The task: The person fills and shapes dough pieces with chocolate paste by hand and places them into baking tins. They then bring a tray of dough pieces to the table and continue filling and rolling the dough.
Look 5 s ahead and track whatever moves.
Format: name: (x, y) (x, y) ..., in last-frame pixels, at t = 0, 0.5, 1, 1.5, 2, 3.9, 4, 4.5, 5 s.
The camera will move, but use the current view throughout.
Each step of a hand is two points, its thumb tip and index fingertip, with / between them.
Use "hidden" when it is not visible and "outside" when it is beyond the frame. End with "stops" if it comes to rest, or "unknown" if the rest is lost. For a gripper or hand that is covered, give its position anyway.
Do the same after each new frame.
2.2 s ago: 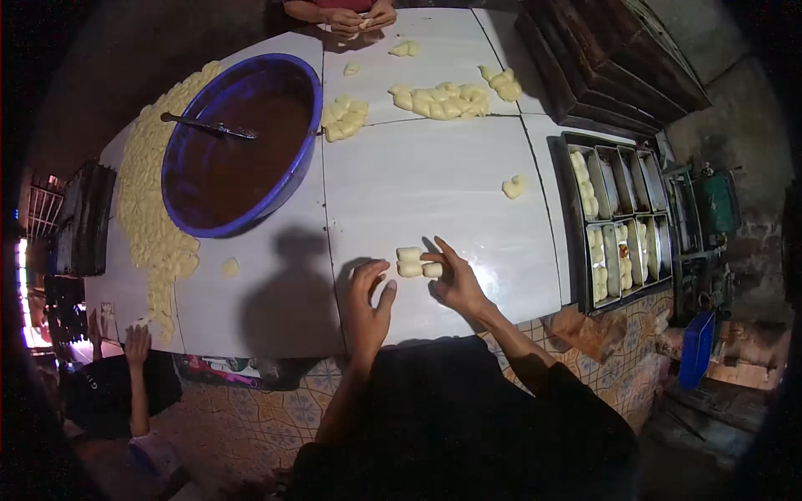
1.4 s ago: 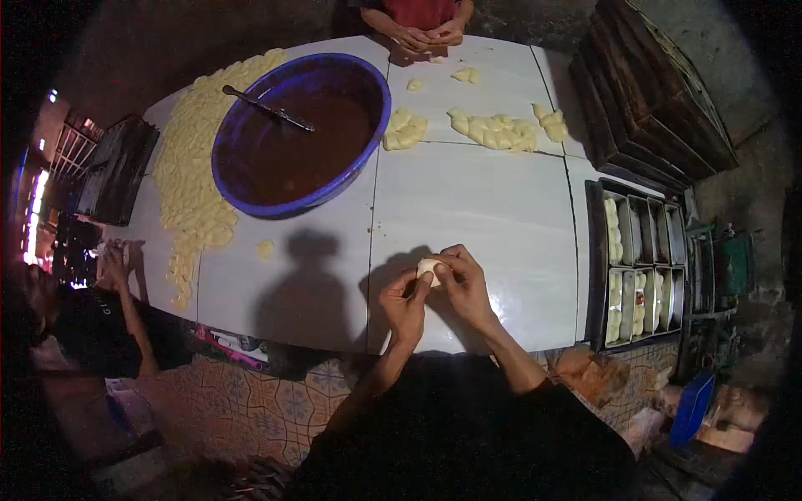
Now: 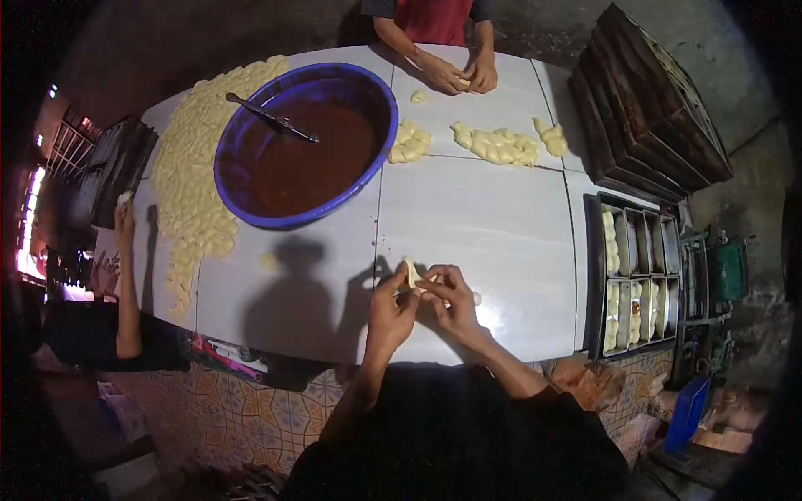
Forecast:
small dough roll: (451, 282) (451, 282) (451, 282) (449, 275) (600, 275) hidden hidden hidden hidden
small dough roll: (449, 296) (449, 296) (449, 296) (445, 287) (593, 282) hidden hidden hidden hidden
small dough roll: hidden hidden (468, 298) (530, 298) (587, 297) hidden hidden hidden hidden
pale dough piece: (411, 274) (445, 279) (471, 282) (536, 291) (593, 298) hidden hidden hidden hidden
pale dough piece: (269, 262) (269, 262) (269, 262) (269, 262) (269, 262) (268, 273) (363, 287) (414, 295) (325, 198)
left hand: (418, 284)/(412, 260) (445, 305)/(438, 294) (385, 296)/(385, 293) (374, 306)/(377, 302) (377, 295)/(370, 292) (284, 268)/(278, 259) (358, 283)/(358, 269) (390, 292)/(400, 283) (342, 148)/(332, 162)
right hand: (429, 291)/(423, 276) (448, 298)/(445, 281) (481, 285)/(473, 268) (439, 289)/(442, 270) (613, 271)/(599, 259) (439, 315)/(436, 291) (415, 306)/(413, 282) (398, 293)/(388, 277) (428, 262)/(428, 230)

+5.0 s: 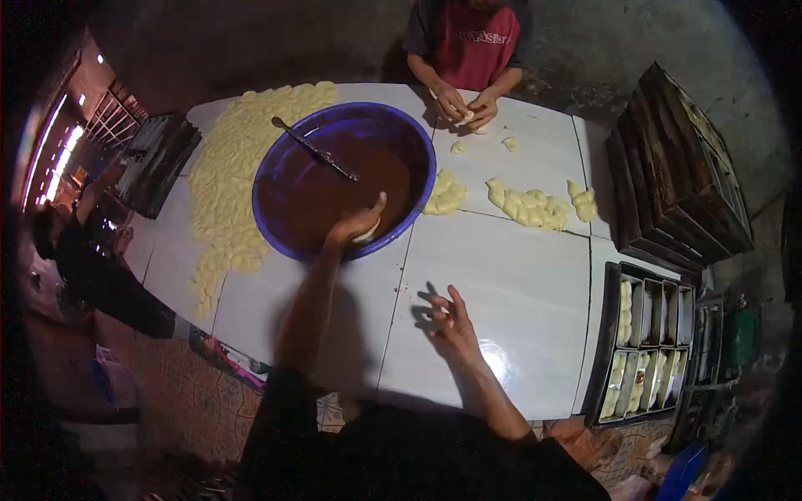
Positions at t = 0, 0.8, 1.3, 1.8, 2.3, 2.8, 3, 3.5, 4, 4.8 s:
pale dough piece: (366, 233) (431, 336) (455, 377) (501, 372) (518, 328) stops
pale dough piece: hidden hidden hidden hidden hidden hidden hidden (447, 370) (486, 387) (559, 354)
left hand: (390, 189)/(377, 198) (432, 345)/(429, 328) (457, 371)/(452, 367) (468, 370)/(461, 340) (286, 317)/(290, 312) (264, 231)/(266, 233) (274, 249)/(277, 247) (409, 338)/(411, 331) (480, 396)/(477, 366) (425, 334)/(443, 345)
right hand: (451, 316)/(457, 283) (444, 342)/(442, 335) (457, 366)/(455, 358) (499, 370)/(496, 353) (455, 337)/(460, 322) (277, 242)/(289, 227) (280, 249)/(283, 242) (442, 366)/(450, 343) (496, 386)/(498, 377) (520, 381)/(520, 368)

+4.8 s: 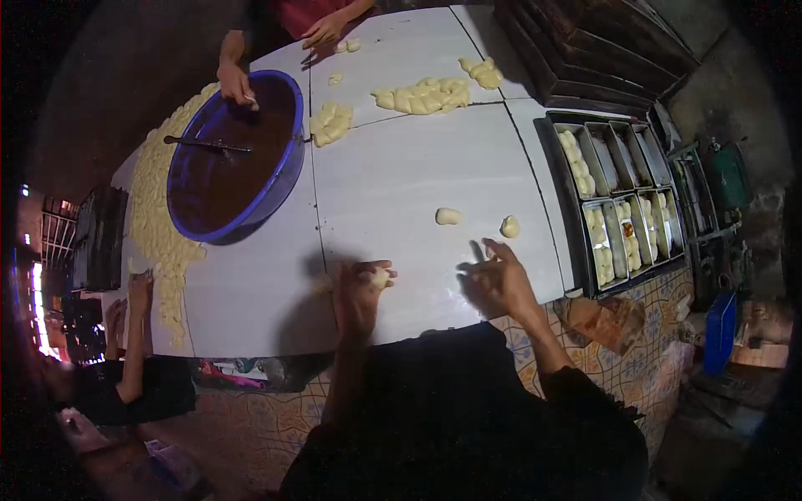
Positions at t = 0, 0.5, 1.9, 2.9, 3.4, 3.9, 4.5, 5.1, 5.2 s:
pale dough piece: (510, 227) (510, 227) (510, 227) (510, 227) (470, 239) (417, 255) (274, 154) (371, 231) (375, 234)
pale dough piece: (378, 277) (497, 250) stops
pale dough piece: hidden (413, 264) (375, 244) (455, 200) stops
left hand: (350, 263)/(375, 267) (412, 277)/(400, 249) (353, 245)/(358, 232) (407, 263)/(398, 248) (386, 270)/(386, 263) (418, 257)/(412, 244) (255, 141)/(277, 158) (331, 217)/(362, 214) (367, 240)/(366, 224)
right hand: (477, 272)/(471, 258) (416, 263)/(410, 239) (391, 248)/(386, 236) (450, 214)/(442, 197) (506, 222)/(504, 199) (424, 244)/(417, 234) (387, 243)/(391, 189) (387, 234)/(384, 224) (391, 249)/(387, 231)

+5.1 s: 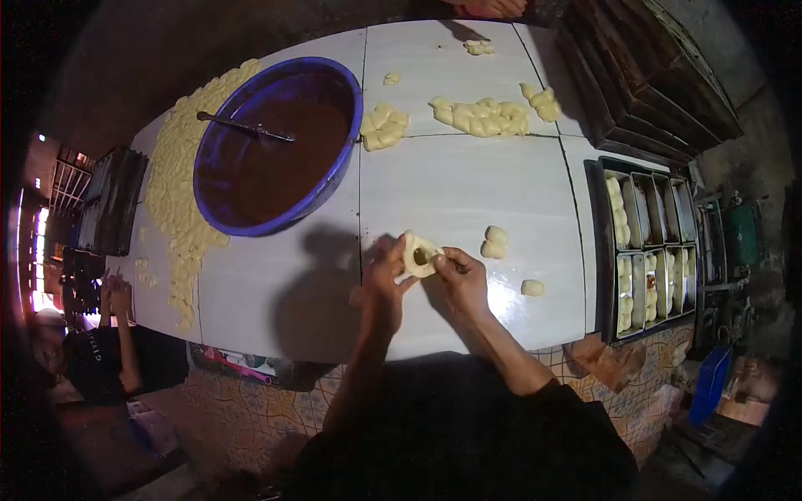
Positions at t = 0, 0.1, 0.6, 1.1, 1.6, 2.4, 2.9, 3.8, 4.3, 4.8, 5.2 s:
pale dough piece: (420, 256) (425, 261) (461, 313) (516, 260) stops
pale dough piece: (533, 288) (533, 288) (533, 288) (513, 292) (490, 296) (313, 151) (419, 238) (491, 242) (522, 244) stops
pale dough piece: (356, 296) (356, 296) (356, 296) (356, 296) (356, 296) (356, 296) (356, 296) (356, 296) (397, 294) (441, 291) (443, 292)
left hand: (383, 237)/(410, 234) (418, 267)/(416, 247) (456, 299)/(452, 297) (460, 294)/(459, 276) (462, 298)/(464, 280) (302, 129)/(321, 139) (362, 201)/(394, 208) (460, 299)/(449, 275) (390, 283)/(368, 259) (430, 287)/(414, 255) (434, 292)/(434, 286)
right hand: (435, 260)/(431, 248) (437, 277)/(436, 258) (463, 304)/(457, 290) (513, 269)/(525, 232) (486, 306)/(488, 283) (455, 298)/(452, 232) (441, 252)/(431, 231) (467, 299)/(467, 271) (531, 247)/(525, 229) (453, 296)/(446, 268) (449, 280)/(441, 263)

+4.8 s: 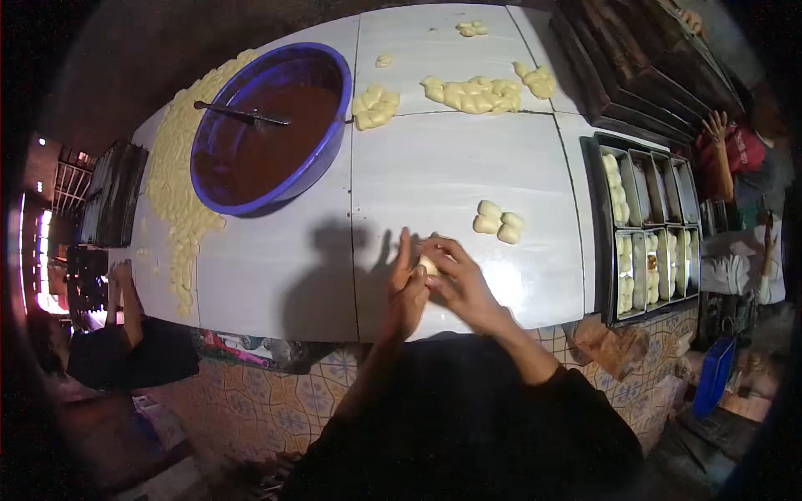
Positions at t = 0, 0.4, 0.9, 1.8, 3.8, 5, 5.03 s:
pale dough piece: (427, 266) (429, 266) (295, 138) (425, 262) hidden (527, 246) (527, 246)
clump of dough pieces: (375, 106) (375, 106) (375, 106) (375, 106) (398, 211) (393, 248) (393, 248)
left hand: (415, 260)/(400, 230) (418, 265)/(417, 258) (284, 123)/(302, 131) (417, 265)/(419, 250) (371, 218)/(368, 210) (425, 271)/(415, 248) (421, 268)/(416, 254)
right hand: (437, 268)/(430, 239) (431, 250)/(422, 233) (426, 255)/(430, 191) (431, 259)/(429, 245) (413, 185)/(408, 173) (436, 254)/(429, 241) (435, 251)/(428, 238)

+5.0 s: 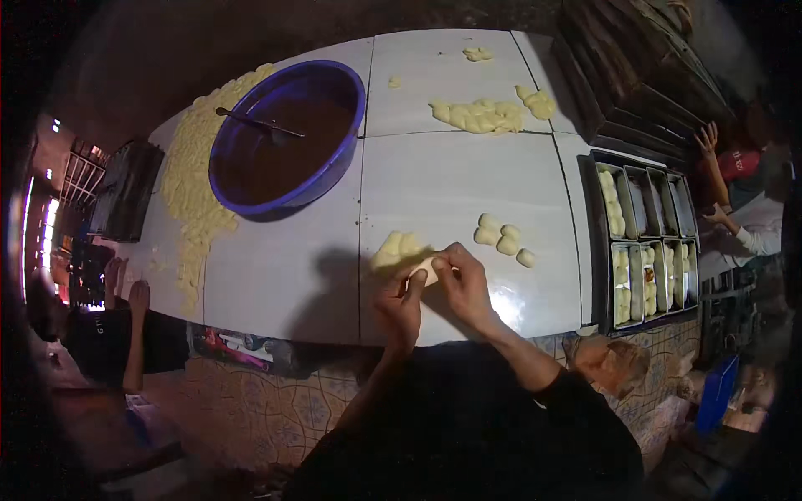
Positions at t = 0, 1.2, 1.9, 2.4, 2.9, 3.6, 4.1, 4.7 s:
pale dough piece: (427, 269) (396, 227) (461, 294) (530, 244) stops
pale dough piece: hidden hidden hidden hidden (419, 264) (431, 272) (322, 147) (400, 228)
left hand: (424, 271)/(419, 258) (380, 205)/(389, 206) (455, 281)/(453, 279) (430, 264)/(432, 251) (409, 277)/(397, 239) (422, 265)/(421, 253) (293, 128)/(322, 135) (365, 200)/(393, 211)
right hand: (437, 255)/(431, 244) (418, 229)/(408, 225) (461, 288)/(459, 270) (534, 254)/(531, 232) (428, 268)/(427, 246) (432, 251)/(424, 239) (430, 242)/(432, 195) (415, 233)/(409, 224)

